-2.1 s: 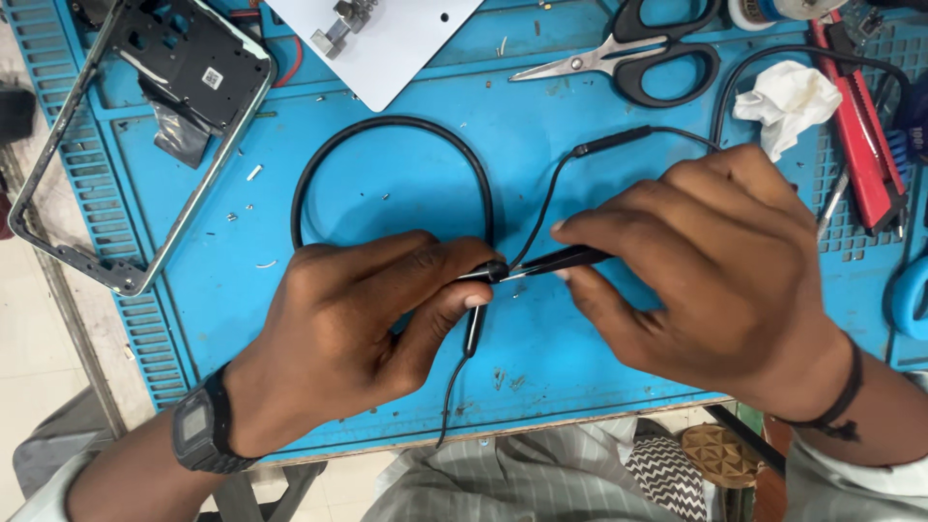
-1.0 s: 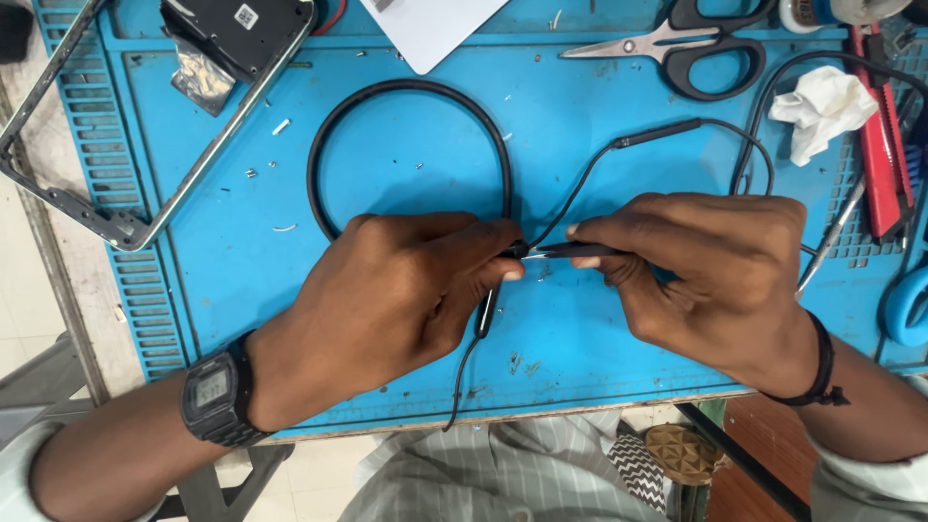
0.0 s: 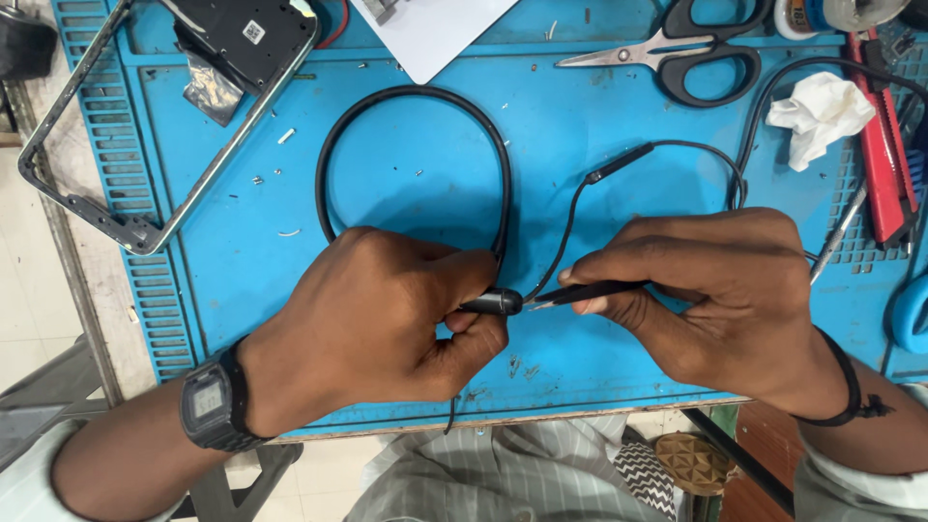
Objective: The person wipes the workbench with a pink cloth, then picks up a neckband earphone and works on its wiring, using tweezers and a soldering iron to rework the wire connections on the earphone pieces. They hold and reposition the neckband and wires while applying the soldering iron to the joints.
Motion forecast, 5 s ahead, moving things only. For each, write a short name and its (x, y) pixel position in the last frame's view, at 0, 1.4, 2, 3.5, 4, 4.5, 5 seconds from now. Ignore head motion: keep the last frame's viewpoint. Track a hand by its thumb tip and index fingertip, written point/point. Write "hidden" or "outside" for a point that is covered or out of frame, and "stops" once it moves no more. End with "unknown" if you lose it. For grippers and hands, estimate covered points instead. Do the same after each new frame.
black neckband earphone: (496, 300) (486, 261) (501, 216) (507, 249) (511, 252) (517, 243) (532, 240)
black tweezers: (597, 290) (601, 273) (569, 265) (559, 270) (558, 271) (565, 269) (578, 269)
left hand: (482, 317)/(448, 317) (491, 289)/(470, 271) (499, 238)/(499, 213) (517, 267)/(459, 264) (515, 272)/(462, 282) (534, 267)/(470, 275) (550, 263)/(477, 275)
right hand: (581, 294)/(579, 263) (609, 277)/(565, 283) (593, 262)/(545, 278) (559, 277)/(540, 316) (544, 285)/(530, 313) (546, 281)/(525, 288) (562, 282)/(537, 291)

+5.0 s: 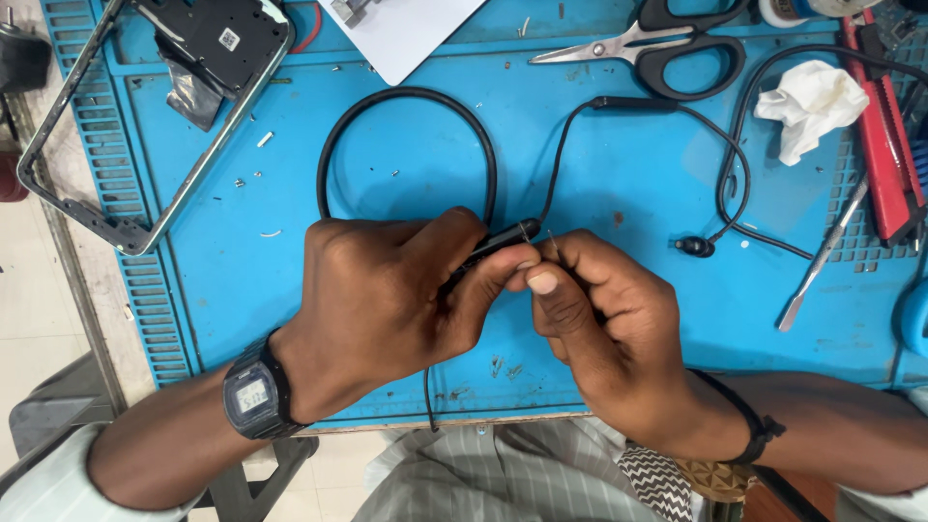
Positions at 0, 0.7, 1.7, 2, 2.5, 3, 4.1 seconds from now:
black neckband earphone: (508, 236) (504, 224) (502, 250) (502, 225) (499, 198) (483, 198) (516, 192)
black tweezers: (560, 265) (556, 252) (541, 269) (536, 243) (539, 217) (513, 224) (656, 198)
left hand: (525, 259)/(453, 272) (497, 251)/(509, 217) (496, 275)/(449, 269) (499, 248)/(451, 248) (504, 217)/(452, 218) (508, 217)/(438, 222) (522, 245)/(487, 225)
right hand: (542, 279)/(519, 289) (540, 266)/(517, 289) (543, 277)/(528, 320) (540, 256)/(524, 294) (541, 235)/(518, 264) (514, 231)/(493, 260) (573, 234)/(581, 174)

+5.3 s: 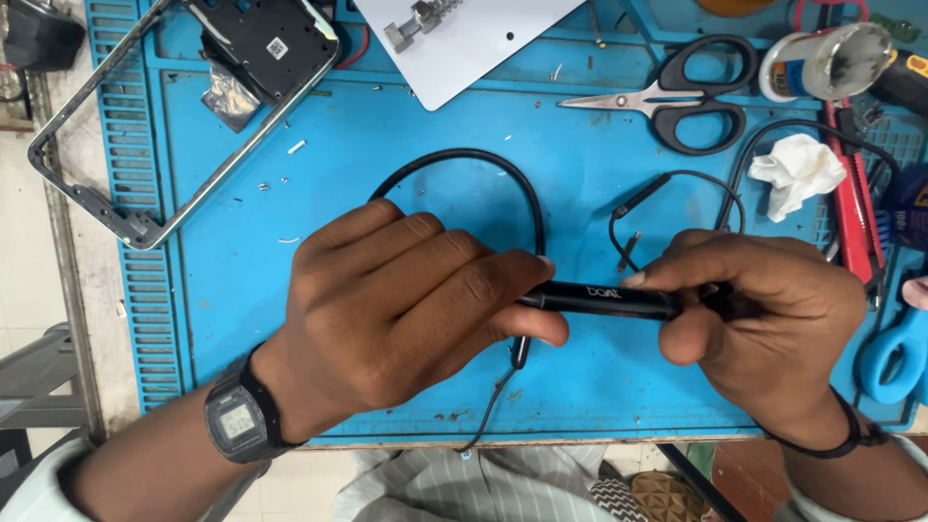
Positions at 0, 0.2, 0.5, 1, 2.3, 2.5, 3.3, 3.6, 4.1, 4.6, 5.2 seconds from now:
black neckband earphone: (580, 297) (587, 311) (596, 322) (602, 329) (536, 253) (531, 253) (543, 253) (543, 262) (541, 277) (535, 276) (542, 267)
black tweezers: (713, 294) (731, 303) (739, 301) (745, 306) (642, 269) (624, 284) (614, 307) (611, 309) (624, 331) (639, 336) (651, 335)
left hand: (567, 334)/(527, 266) (572, 342)/(516, 281) (579, 357)/(506, 300) (576, 347)/(526, 292) (538, 276)/(543, 267) (532, 278)/(536, 274) (558, 277)/(567, 248) (562, 286)/(565, 249) (569, 309)/(558, 286) (567, 298)/(557, 276) (567, 292)/(562, 273)
right hand: (675, 347)/(654, 277) (678, 338)/(660, 281) (678, 317)/(669, 289) (689, 337)/(683, 300) (638, 287)/(631, 246) (625, 295)/(601, 268) (617, 333)/(592, 288) (622, 338)/(607, 292) (607, 354)/(621, 333) (633, 365)/(627, 332) (652, 359)/(637, 337)

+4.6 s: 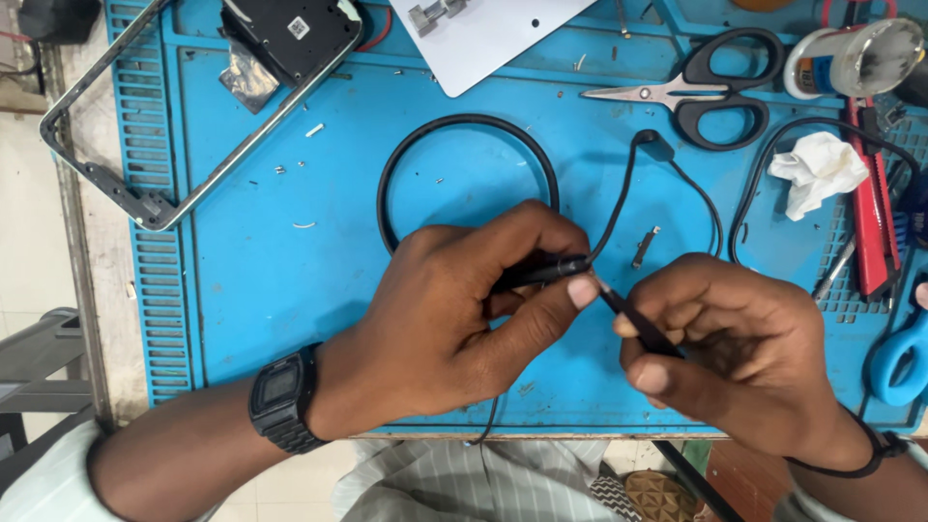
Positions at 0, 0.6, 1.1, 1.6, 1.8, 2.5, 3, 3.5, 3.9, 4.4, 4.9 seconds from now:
black neckband earphone: (551, 270) (558, 260) (562, 260) (547, 251) (542, 256) (528, 243) (532, 254) (540, 254) (540, 249) (545, 245) (549, 253)
black tweezers: (650, 334) (662, 332) (636, 307) (611, 296) (605, 297) (582, 296) (589, 290) (603, 294) (604, 297) stops
left hand: (584, 292)/(572, 270) (584, 286)/(578, 268) (569, 290)/(538, 259) (551, 283)/(540, 257) (546, 279)/(519, 259) (534, 267)/(499, 267) (555, 296)/(490, 276) (558, 288)/(503, 276) (561, 285)/(501, 271) (567, 278)/(506, 269) (567, 288)/(501, 271)
right hand: (643, 362)/(637, 329) (663, 356)/(648, 334) (647, 335)/(635, 324) (620, 329)/(604, 321) (612, 327)/(599, 322) (576, 323)/(570, 308) (605, 314)/(589, 316) (606, 324)/(594, 315) (597, 325)/(589, 311) (595, 323)/(592, 308) (600, 331)/(596, 313)

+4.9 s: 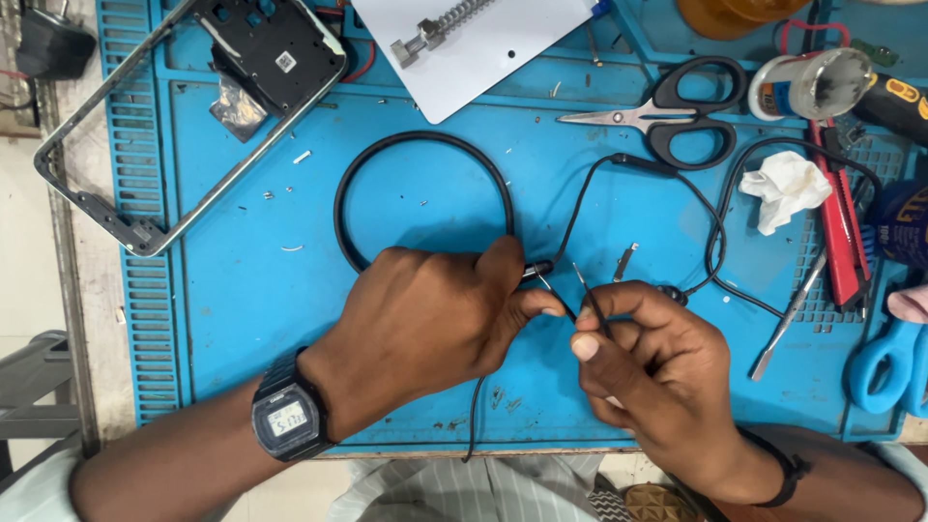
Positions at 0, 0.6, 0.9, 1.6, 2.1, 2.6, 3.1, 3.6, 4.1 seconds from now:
black neckband earphone: (534, 270) (541, 262) (542, 253) (540, 252) (527, 282) (523, 285) (539, 316) (534, 338) (538, 304)
black tweezers: (594, 313) (605, 307) (603, 302) (603, 303) (595, 323) (600, 331) (622, 352) (595, 357) (593, 332)
left hand: (551, 304)/(487, 288) (564, 293)/(497, 280) (567, 286)/(498, 279) (567, 291)/(494, 284) (552, 340)/(485, 310) (545, 342)/(470, 342) (514, 338)/(532, 311) (530, 357)/(481, 334) (543, 329)/(485, 313)
right hand: (586, 345)/(582, 328) (593, 333)/(589, 319) (592, 323)/(587, 309) (589, 324)/(585, 308) (592, 352)/(583, 338) (605, 358)/(593, 344) (616, 381)/(603, 356) (594, 380)/(582, 367) (583, 357)/(579, 346)

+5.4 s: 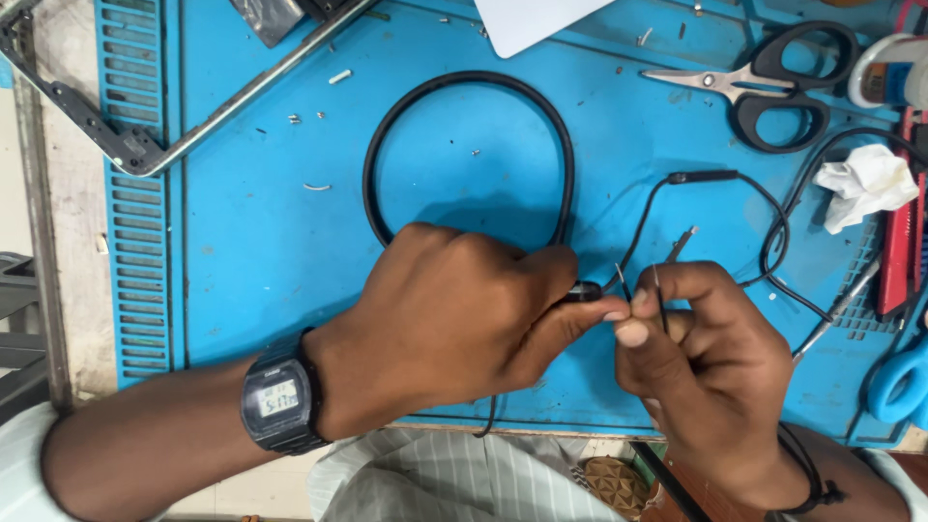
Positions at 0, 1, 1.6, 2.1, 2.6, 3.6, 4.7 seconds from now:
black neckband earphone: (579, 291) (577, 256) (559, 244) (548, 197) (559, 200) outside (506, 387)
black tweezers: (655, 315) (670, 344) (594, 272) hidden hidden (587, 368) (594, 362)
left hand: (608, 320)/(533, 305) (592, 287)/(579, 243) (583, 276)/(584, 239) (579, 211)/(599, 176) (613, 230)/(614, 177) outside (686, 503)/(680, 350)
right hand: (634, 331)/(641, 309) (688, 352)/(650, 323) (591, 268)/(567, 234) unknown

